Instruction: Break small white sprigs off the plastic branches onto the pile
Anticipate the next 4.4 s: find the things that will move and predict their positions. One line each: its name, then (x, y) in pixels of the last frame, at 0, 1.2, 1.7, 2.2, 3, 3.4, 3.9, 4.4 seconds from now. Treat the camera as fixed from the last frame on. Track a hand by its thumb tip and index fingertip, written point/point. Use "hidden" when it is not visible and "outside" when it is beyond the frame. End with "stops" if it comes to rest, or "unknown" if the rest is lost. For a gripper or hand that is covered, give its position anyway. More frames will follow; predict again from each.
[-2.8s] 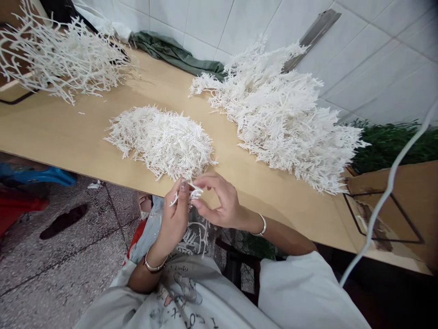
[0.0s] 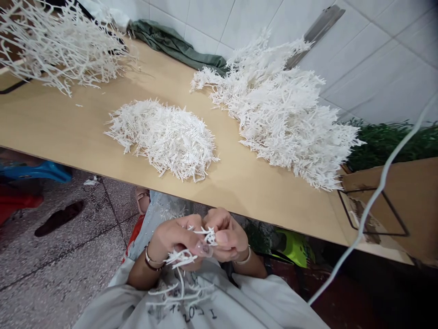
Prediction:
white plastic branch: (181, 270) (183, 219) (189, 215) (190, 216) (192, 216) (207, 248) (196, 230) (192, 226)
small white sprig: (209, 236) (197, 141) hidden hidden hidden hidden hidden hidden
small white sprig: hidden hidden hidden hidden (191, 188) (215, 193) (207, 136) hidden
left hand: (202, 246)/(176, 251) (178, 180)/(178, 203) (187, 177)/(185, 196) (185, 177)/(175, 202) (184, 177)/(180, 201) (171, 183)/(165, 214) (157, 175)/(171, 211) (147, 170)/(154, 143)
right hand: (216, 237)/(228, 247) (196, 141)/(212, 153) (189, 189)/(195, 185) (189, 196)/(200, 198) (193, 184)/(206, 198) (220, 184)/(231, 205) (208, 140)/(207, 145) (221, 147)/(220, 128)

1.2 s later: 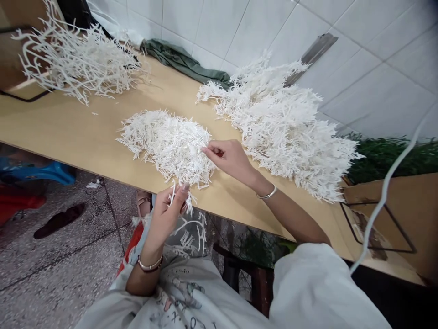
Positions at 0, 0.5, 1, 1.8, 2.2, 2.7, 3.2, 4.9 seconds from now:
white plastic branch: (190, 224) (195, 220) (196, 221) (198, 221) (213, 253) (203, 235) (199, 231) hidden
small white sprig: hidden hidden hidden (197, 194) (222, 199) (213, 145) hidden hidden
left hand: (186, 186)/(184, 208) (194, 183)/(191, 202) (192, 184)/(182, 207) (191, 183)/(186, 206) (180, 188)/(172, 219) (168, 180)/(179, 215) (158, 175)/(167, 151) (188, 286)/(200, 307)
right hand: (203, 150)/(218, 161) (196, 195)/(201, 191) (195, 202)/(206, 204) (200, 190)/(211, 205) (228, 191)/(236, 212) (214, 149)/(212, 153) (226, 156)/(226, 138) (183, 278)/(172, 262)

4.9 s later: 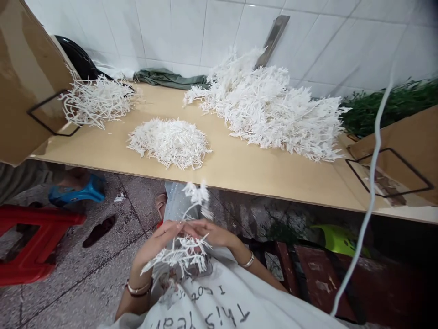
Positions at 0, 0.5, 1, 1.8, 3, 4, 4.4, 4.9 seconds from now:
white plastic branch: (183, 242) (182, 229) (193, 212) (195, 187) (182, 180) (183, 184) (183, 188) (189, 181)
left hand: (186, 224)/(199, 240) (185, 240)/(183, 256) (172, 209)/(168, 191) (184, 181)/(185, 183) (172, 166)/(184, 165) (184, 175)/(186, 174) (186, 179)/(189, 183) (189, 178)/(195, 176)
right hand: (187, 229)/(180, 224) (178, 226)/(166, 230) (180, 201)/(183, 224) (210, 192)/(196, 179) (183, 161)/(179, 159) (184, 160)/(185, 162) (184, 169)/(189, 171) (185, 161)/(191, 164)

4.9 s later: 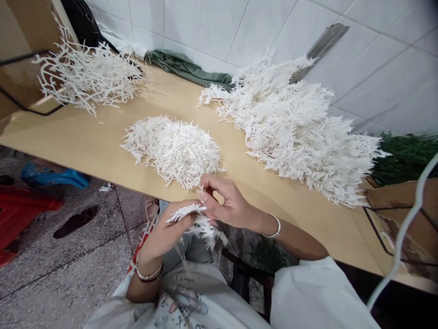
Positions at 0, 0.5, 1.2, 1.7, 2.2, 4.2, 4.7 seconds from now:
white plastic branch: (198, 224) (203, 228) (202, 259) (205, 259) (193, 248) (188, 255) (193, 231)
small white sprig: hidden hidden (208, 232) (212, 227) (228, 220) hidden hidden
left hand: (196, 213)/(204, 211) (205, 220)/(194, 233) (202, 214)/(193, 243) (196, 220)/(184, 251) (192, 237)/(185, 251) (201, 225)/(214, 238) (208, 212)/(216, 230)
right hand: (199, 197)/(206, 200) (209, 220)/(207, 219) (205, 222)/(223, 238) (210, 216)/(229, 230) (221, 211)/(239, 222) (269, 130)/(266, 148) (198, 136)/(212, 135)

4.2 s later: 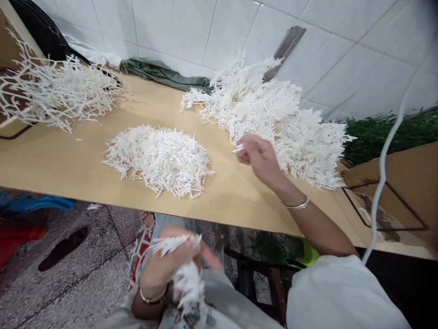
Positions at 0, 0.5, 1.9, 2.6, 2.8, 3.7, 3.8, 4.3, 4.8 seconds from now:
white plastic branch: (186, 270) (189, 242) (186, 252) (181, 226) (178, 247) (179, 257) (181, 254) (171, 227) (176, 234)
small white sprig: hidden hidden hidden hidden hidden (222, 136) (211, 148) hidden hidden
left hand: (195, 235)/(211, 245) (201, 221)/(212, 237) (191, 238)/(188, 276) (181, 212)/(178, 232) (188, 229)/(178, 247) (184, 235)/(186, 252) (183, 227)/(186, 242) (187, 221)/(192, 222) (178, 210)/(187, 226)
right hand: (248, 133)/(248, 149) (183, 144)/(196, 141) (262, 103)/(280, 133) (166, 195)/(188, 192) (169, 226)/(195, 222) (228, 122)/(236, 147) (214, 138)/(226, 161) (178, 209)/(206, 217) (180, 215)/(205, 215)

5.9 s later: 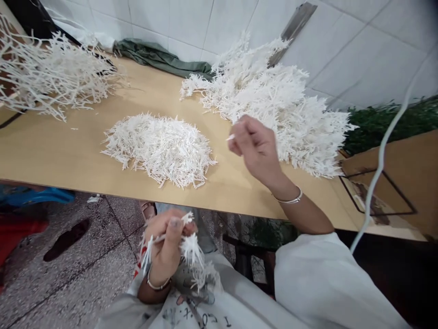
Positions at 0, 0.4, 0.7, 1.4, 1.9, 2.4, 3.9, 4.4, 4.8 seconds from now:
white plastic branch: hidden (201, 237) (203, 224) (195, 267) (189, 232) (184, 187) (223, 239) (221, 232) (205, 242)
small white sprig: hidden hidden hidden hidden hidden hidden (216, 204) (226, 189) (218, 135)
right hand: (237, 119)/(240, 139) (196, 142)/(208, 149) (198, 199)/(215, 204) (201, 224)/(221, 233) (216, 205)/(219, 220) (21, 32)/(46, 46) (218, 200)/(235, 207) (223, 175)/(241, 185) (217, 130)/(230, 145)

